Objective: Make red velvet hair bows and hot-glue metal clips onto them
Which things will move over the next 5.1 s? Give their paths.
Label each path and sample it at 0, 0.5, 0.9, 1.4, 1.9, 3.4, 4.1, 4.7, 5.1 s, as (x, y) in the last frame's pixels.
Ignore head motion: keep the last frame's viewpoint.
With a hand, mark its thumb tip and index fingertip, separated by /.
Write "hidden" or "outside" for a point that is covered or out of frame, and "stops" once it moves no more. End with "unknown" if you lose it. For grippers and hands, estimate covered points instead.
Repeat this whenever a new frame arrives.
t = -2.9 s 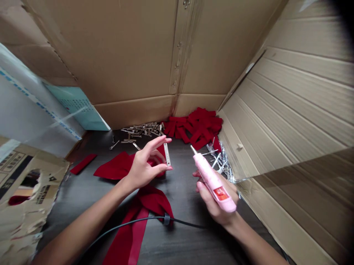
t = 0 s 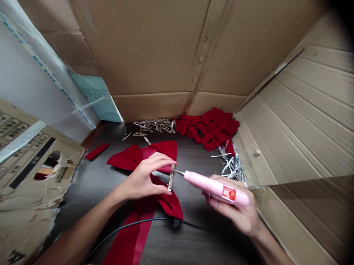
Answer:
pink hot glue gun: (213, 188) (211, 189) (210, 191) (208, 197) (211, 191) (211, 200) (211, 205) stops
right hand: (210, 196)/(208, 200) (209, 198)/(206, 198) (209, 201)/(205, 199) (208, 205)/(202, 203) (209, 199)/(206, 199) (210, 206)/(211, 210) (213, 211)/(211, 214) (212, 207)/(210, 211) (214, 208)/(214, 214)

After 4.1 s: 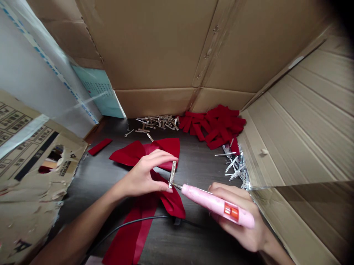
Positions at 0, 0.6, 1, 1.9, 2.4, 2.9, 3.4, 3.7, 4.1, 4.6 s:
pink hot glue gun: (215, 204) (214, 201) (215, 202) (211, 184) (207, 188) (206, 190) (205, 193) (203, 194) (203, 196) (206, 192)
silver metal hair clip: (173, 174) (173, 175) (173, 175) (161, 160) hidden hidden hidden hidden hidden hidden
left hand: (175, 193)/(181, 162) (175, 194)/(182, 163) (175, 195)/(181, 163) (166, 175)/(165, 146) (209, 228)/(220, 223) (205, 225)/(218, 220) (204, 231)/(215, 224) (201, 234)/(210, 227) (196, 232)/(200, 228) (204, 234)/(207, 229)
right hand: (217, 210)/(215, 213) (216, 206)/(214, 209) (217, 207)/(218, 213) (214, 195)/(210, 191) (212, 201)/(212, 201) (211, 205)/(213, 205) (210, 204)/(209, 205) (208, 205)/(206, 204) (207, 205)/(207, 206) (209, 202)/(207, 203)

